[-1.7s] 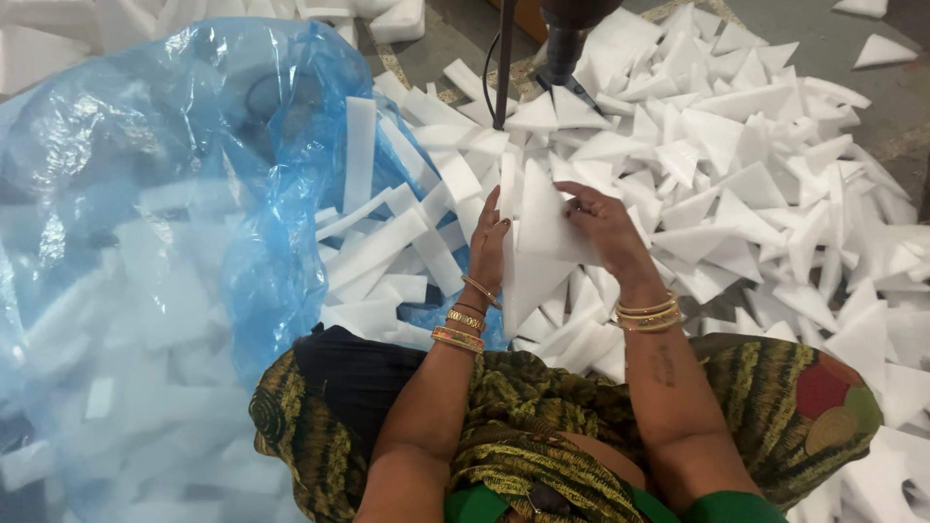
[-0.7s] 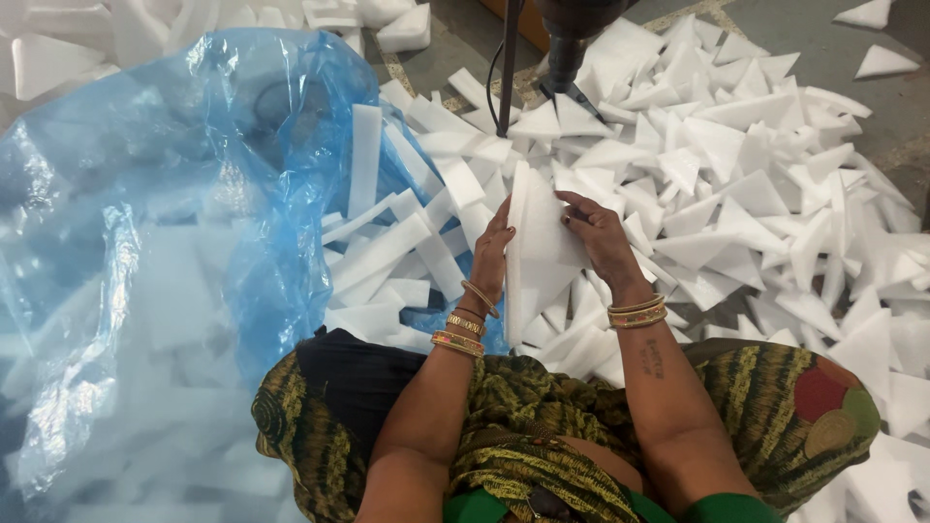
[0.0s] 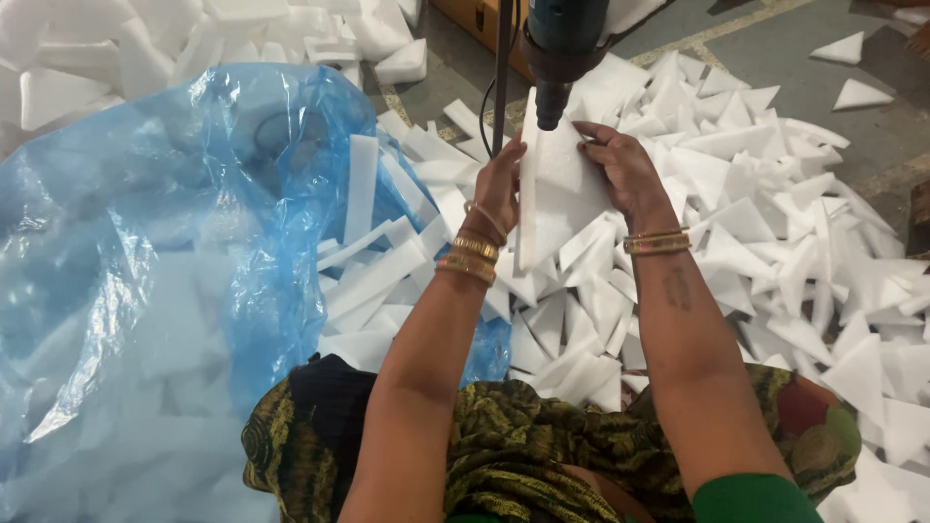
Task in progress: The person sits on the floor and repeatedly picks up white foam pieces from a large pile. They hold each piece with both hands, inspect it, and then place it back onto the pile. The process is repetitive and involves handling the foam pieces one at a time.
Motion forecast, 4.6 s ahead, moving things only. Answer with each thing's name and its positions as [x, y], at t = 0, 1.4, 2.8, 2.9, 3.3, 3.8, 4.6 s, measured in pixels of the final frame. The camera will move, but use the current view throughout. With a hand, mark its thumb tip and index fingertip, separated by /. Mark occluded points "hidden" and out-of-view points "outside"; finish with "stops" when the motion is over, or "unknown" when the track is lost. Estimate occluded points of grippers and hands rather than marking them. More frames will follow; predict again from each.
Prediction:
white triangular foam corner piece: [555, 177] [520, 274] [545, 238] [555, 231] [555, 251] [548, 271] [548, 278]
left hand: [522, 144]/[530, 127] [493, 271]/[497, 214] [490, 251]/[506, 239] [499, 252]/[504, 236] [535, 271]/[514, 218] [539, 287]/[527, 228] [535, 287]/[529, 237]
right hand: [583, 146]/[572, 127] [531, 268]/[523, 215] [620, 202]/[620, 173] [635, 196]/[638, 176] [602, 207]/[599, 188] [567, 223]/[556, 211] [564, 222]/[552, 217]

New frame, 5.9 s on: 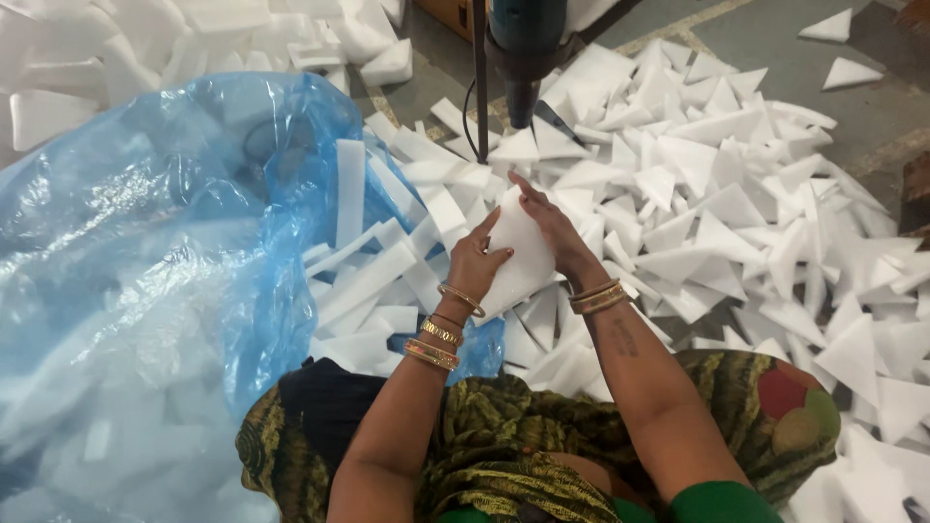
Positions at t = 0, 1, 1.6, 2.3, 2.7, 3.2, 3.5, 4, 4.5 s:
white triangular foam corner piece: [519, 251] [528, 286] [533, 281] [492, 235] [490, 232] [520, 247] [526, 259] stops
left hand: [509, 255]/[497, 209] [526, 288]/[522, 223] [531, 292]/[535, 222] [476, 230]/[450, 184] [471, 236]/[456, 193] [502, 255]/[481, 196] [515, 264]/[499, 205] stops
right hand: [524, 202]/[511, 177] [552, 215]/[521, 195] [612, 193]/[565, 161] [513, 260]/[513, 210] [533, 264]/[507, 204] [553, 210]/[543, 189] [546, 216]/[542, 199] [537, 223]/[529, 203] [541, 216]/[527, 198]

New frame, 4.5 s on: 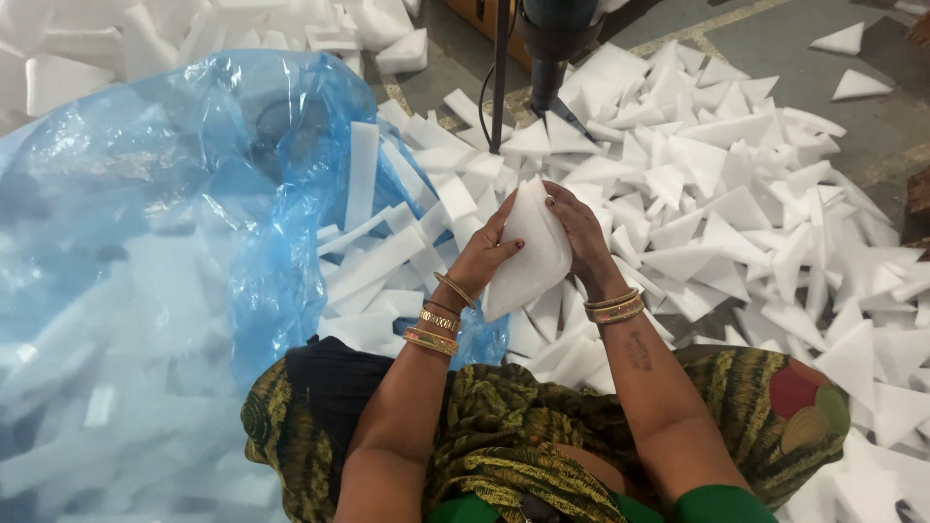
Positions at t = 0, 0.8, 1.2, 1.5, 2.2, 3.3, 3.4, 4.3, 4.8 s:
white triangular foam corner piece: [530, 250] [533, 229] [519, 166] [529, 222] [539, 263] [524, 192] [526, 229] [513, 277] [509, 305]
left hand: [524, 246]/[519, 192] [523, 222]/[515, 174] [511, 159]/[502, 112] [519, 218]/[507, 171] [525, 249]/[521, 204] [512, 177]/[507, 144] [512, 210]/[507, 180] [496, 260]/[488, 230] [488, 264]/[487, 236]
right hand: [552, 202]/[539, 185] [557, 177]/[542, 161] [548, 116]/[533, 107] [538, 174]/[521, 162] [552, 222]/[532, 195] [548, 134]/[525, 136] [535, 176]/[519, 171] [533, 257]/[522, 223] [523, 263]/[505, 249]

